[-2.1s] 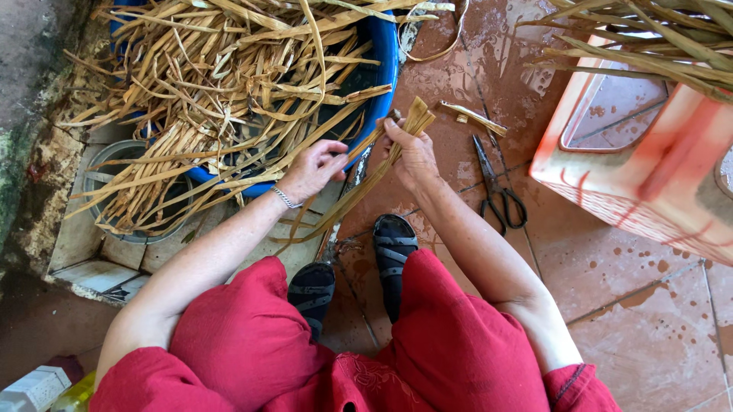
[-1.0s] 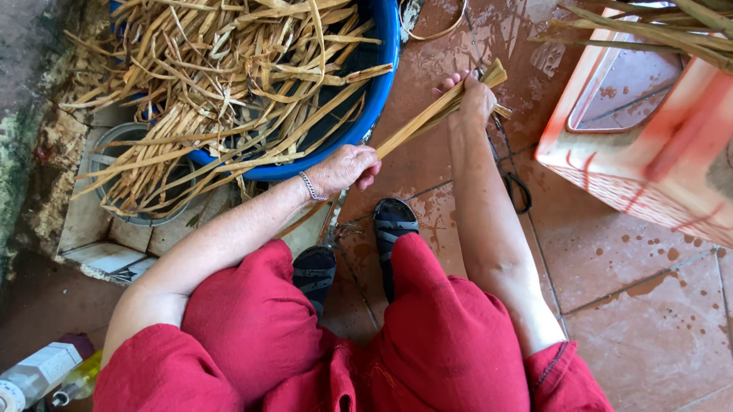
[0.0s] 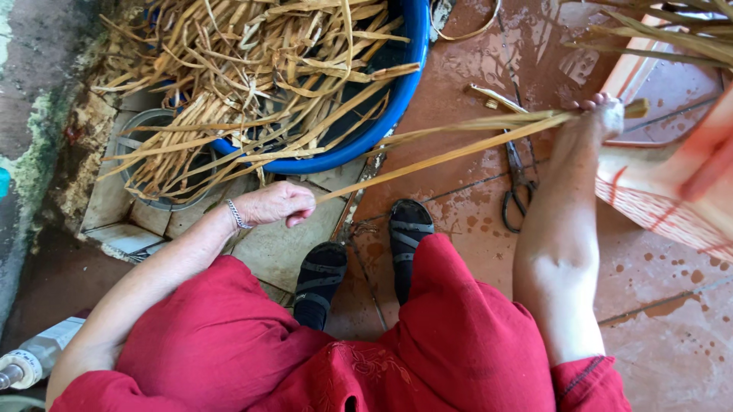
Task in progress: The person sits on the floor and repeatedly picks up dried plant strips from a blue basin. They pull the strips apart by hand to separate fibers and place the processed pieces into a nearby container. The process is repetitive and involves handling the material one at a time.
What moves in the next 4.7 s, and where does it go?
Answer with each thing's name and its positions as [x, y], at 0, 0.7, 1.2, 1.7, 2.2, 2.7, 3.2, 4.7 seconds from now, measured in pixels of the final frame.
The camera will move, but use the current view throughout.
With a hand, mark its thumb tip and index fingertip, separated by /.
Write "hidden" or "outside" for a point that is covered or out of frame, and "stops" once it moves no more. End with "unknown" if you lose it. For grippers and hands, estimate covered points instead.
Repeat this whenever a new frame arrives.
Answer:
bundle of dried plant strips: [504, 121] [428, 148] [396, 152] [391, 161] [411, 136] [472, 119] [478, 122] [370, 148]
dried plant strip: hidden hidden [365, 121] [375, 136] [396, 141] [408, 151] [447, 145] hidden
left hand: [315, 205]/[303, 220] [358, 136]/[353, 123] [357, 132]/[363, 133] [394, 131]/[393, 143] [396, 140]/[392, 160] [390, 160]/[384, 175] [376, 177]/[367, 188] [347, 100]/[353, 98]
right hand: [607, 90]/[605, 91] [483, 96]/[472, 99] [420, 101]/[409, 95] [408, 109]/[392, 109] [454, 83]/[449, 87] [543, 79]/[534, 79] [568, 93]/[561, 92] [367, 95]/[365, 86]

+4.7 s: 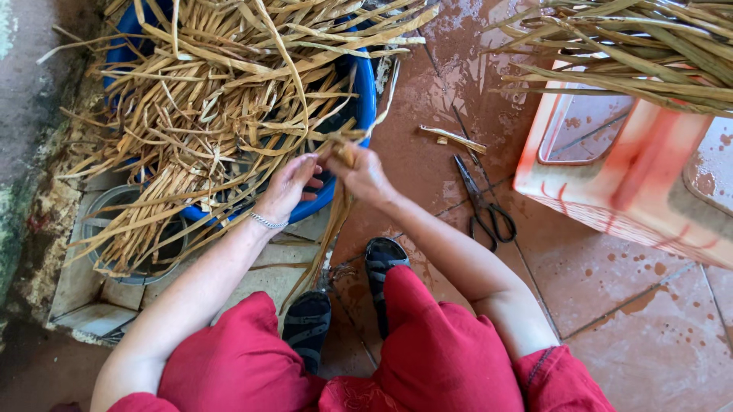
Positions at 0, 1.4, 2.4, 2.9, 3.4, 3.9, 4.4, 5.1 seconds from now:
bundle of dried plant strips: [339, 206] [348, 218] [437, 122] [465, 72] [359, 209] [368, 216] [342, 227] [337, 233]
dried plant strip: [304, 166] [299, 190] [355, 230] [356, 201] hidden hidden hidden hidden
dried plant strip: hidden hidden hidden hidden hidden [271, 188] [286, 186] [318, 198]
left hand: [310, 166]/[316, 162] [341, 173]/[341, 171] [319, 243]/[317, 257] [241, 276]/[246, 283] [264, 224]/[273, 210] [290, 212]/[294, 201] [275, 203]/[275, 195] [335, 186]/[335, 187]
right hand: [328, 159]/[325, 152] [348, 159]/[342, 151] [521, 49]/[512, 53] outside [412, 133]/[398, 139] [402, 147]/[392, 152] [359, 160]/[348, 157] [341, 169]/[329, 172]

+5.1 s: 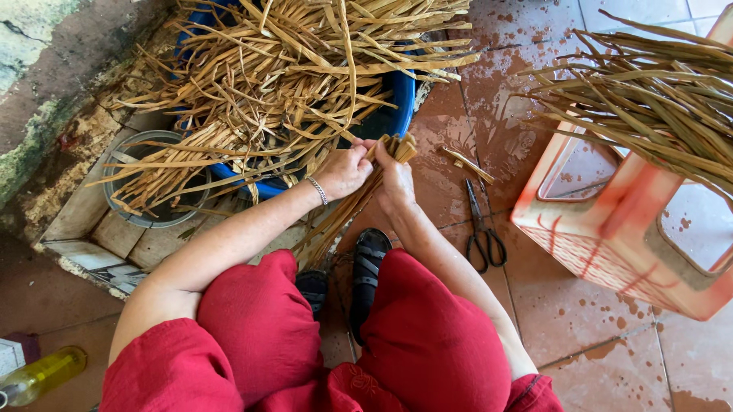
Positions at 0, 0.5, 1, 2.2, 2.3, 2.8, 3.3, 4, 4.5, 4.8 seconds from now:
bundle of dried plant strips: [359, 197] [384, 163] [404, 164] [461, 184] [460, 182] [422, 206] [399, 199] [389, 193] [468, 182] [451, 180]
dried plant strip: [349, 164] [373, 165] [389, 167] [406, 200] [400, 198] hidden hidden hidden hidden hidden
dried plant strip: [326, 119] [326, 119] [326, 119] [326, 119] [326, 119] [326, 119] [334, 147] [335, 138] [421, 140] [404, 146]
left hand: [366, 158]/[364, 161] [369, 165]/[366, 179] [370, 176]/[366, 191] [301, 225]/[292, 238] [284, 224]/[279, 235] [352, 181]/[353, 180] [380, 161]/[381, 148] [332, 162]/[325, 155] [215, 151]/[229, 129] [359, 140]/[360, 126]
right hand: [381, 141]/[368, 142] [419, 122]/[411, 124] [456, 123]/[452, 124] [541, 165]/[539, 164] [533, 162]/[529, 162] [494, 161]/[489, 165] [447, 154]/[441, 147] [424, 139]/[422, 139] [549, 142]/[539, 149] [499, 126]/[497, 124]

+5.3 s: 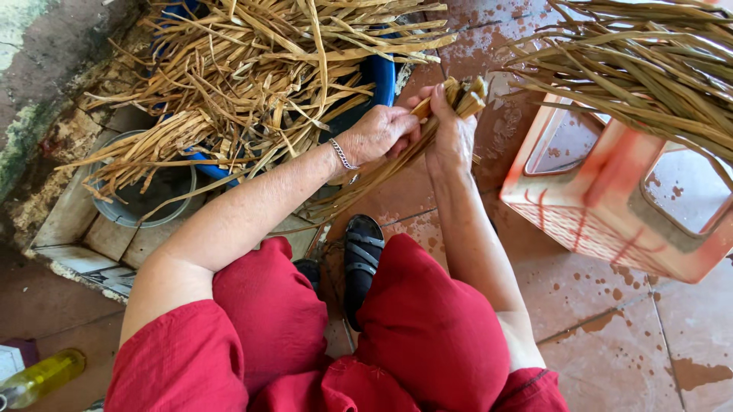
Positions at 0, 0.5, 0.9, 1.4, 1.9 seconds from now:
bundle of dried plant strips: [401, 160] [435, 146] [436, 170] [407, 174] [387, 188]
dried plant strip: [407, 120] [408, 152] [405, 170] [364, 162] [347, 185]
left hand: [415, 120]/[412, 141] [385, 168]/[377, 185] [335, 194]/[326, 207] [272, 195]/[285, 194] [329, 171]/[325, 172]
right hand: [440, 87]/[433, 90] [497, 105]/[495, 105] [509, 131]/[507, 128] [467, 125]/[461, 125] [421, 138]/[421, 143]

